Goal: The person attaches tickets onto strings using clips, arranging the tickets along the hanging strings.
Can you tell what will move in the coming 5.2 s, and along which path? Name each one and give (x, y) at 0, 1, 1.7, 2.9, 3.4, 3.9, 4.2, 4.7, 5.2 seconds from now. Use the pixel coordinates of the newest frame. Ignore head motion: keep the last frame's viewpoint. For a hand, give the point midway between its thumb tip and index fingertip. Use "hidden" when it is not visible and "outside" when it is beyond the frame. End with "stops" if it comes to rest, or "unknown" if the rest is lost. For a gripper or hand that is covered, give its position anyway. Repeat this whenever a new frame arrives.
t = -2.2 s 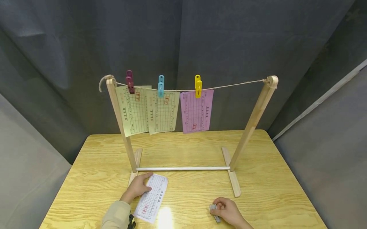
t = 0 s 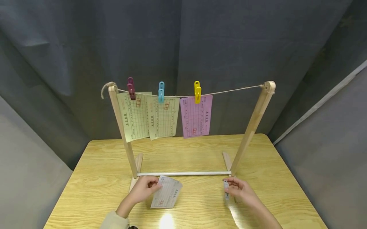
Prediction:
white paper ticket: (166, 192) (183, 183) (189, 174) (203, 150) (210, 142) (218, 135) (221, 129) (225, 125) (228, 121)
gray plastic clip: (227, 189) (232, 167) (236, 153) (245, 123) (246, 112) (247, 100) (246, 91) (242, 80) (241, 78)
left hand: (165, 186) (179, 178) (184, 169) (196, 145) (203, 136) (210, 129) (214, 125) (217, 120) (220, 117)
right hand: (229, 182) (235, 162) (239, 148) (250, 121) (251, 110) (253, 97) (253, 90) (249, 82) (247, 77)

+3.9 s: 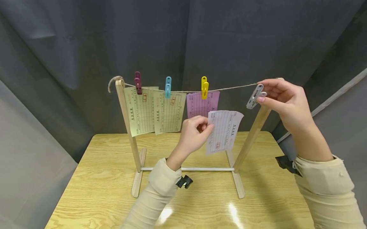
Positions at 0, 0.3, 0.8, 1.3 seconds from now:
white paper ticket: (224, 132) (228, 126) (231, 122) (235, 118)
gray plastic clip: (256, 97) (255, 88) (251, 77) (250, 74)
left hand: (216, 126) (220, 122) (223, 117) (227, 114)
right hand: (261, 94) (262, 87) (258, 79) (256, 74)

